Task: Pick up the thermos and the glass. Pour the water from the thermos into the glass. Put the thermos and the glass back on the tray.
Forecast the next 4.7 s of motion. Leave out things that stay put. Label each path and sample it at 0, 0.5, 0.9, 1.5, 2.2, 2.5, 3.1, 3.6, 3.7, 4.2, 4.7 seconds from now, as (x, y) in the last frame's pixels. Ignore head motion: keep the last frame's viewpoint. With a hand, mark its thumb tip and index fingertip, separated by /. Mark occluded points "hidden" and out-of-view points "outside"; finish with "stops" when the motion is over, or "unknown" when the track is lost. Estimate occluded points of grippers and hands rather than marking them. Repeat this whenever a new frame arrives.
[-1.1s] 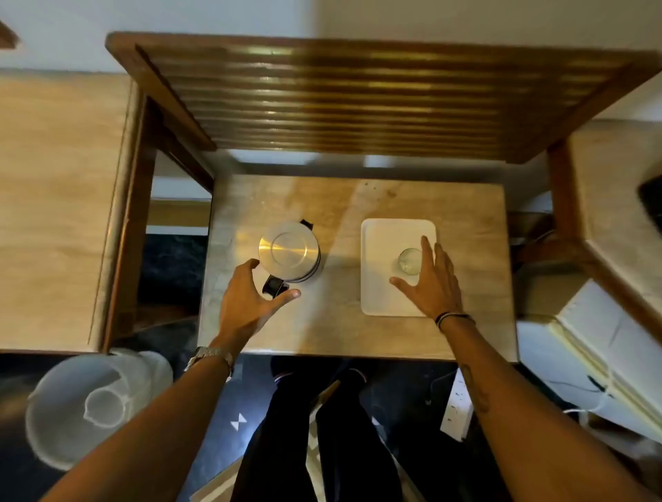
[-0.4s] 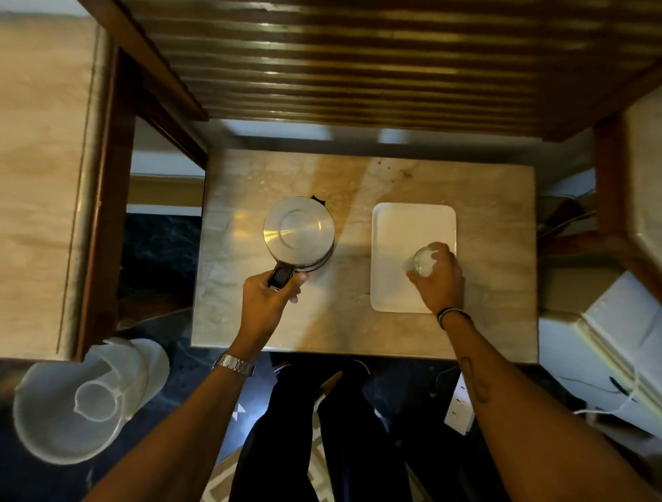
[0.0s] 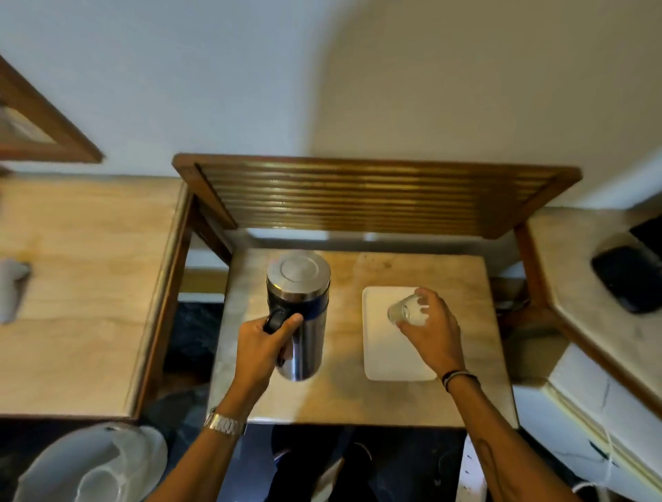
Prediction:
steel thermos with blue handle: (299, 319) (254, 102) hidden hidden hidden hidden hidden hidden hidden hidden hidden
clear drinking glass: (409, 311) (554, 127) hidden hidden hidden hidden hidden hidden hidden hidden hidden
right hand: (397, 320)/(416, 291) (499, 150)/(585, 13) unknown

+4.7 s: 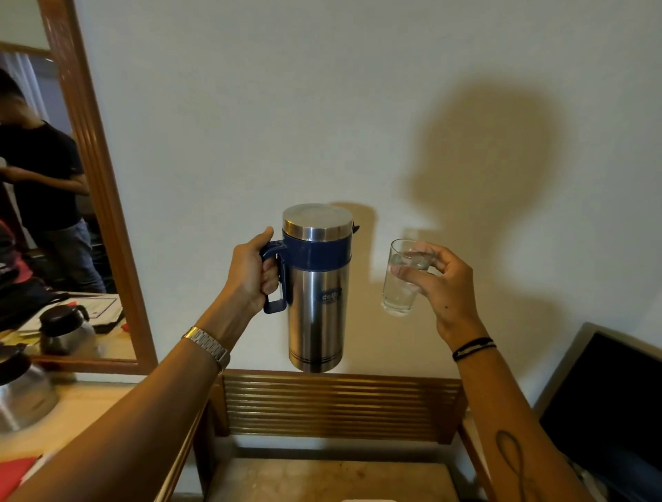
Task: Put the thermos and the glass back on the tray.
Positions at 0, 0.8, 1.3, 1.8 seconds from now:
steel thermos with blue handle: (317, 289) (304, 398) (301, 490) (299, 497)
clear drinking glass: (404, 277) (376, 402) outside outside
left hand: (269, 233)/(263, 265) (255, 364)/(278, 390) (264, 468)/outside (261, 498)/outside
right hand: (394, 269)/(415, 247) (368, 412)/(384, 381) outside/(380, 495) outside

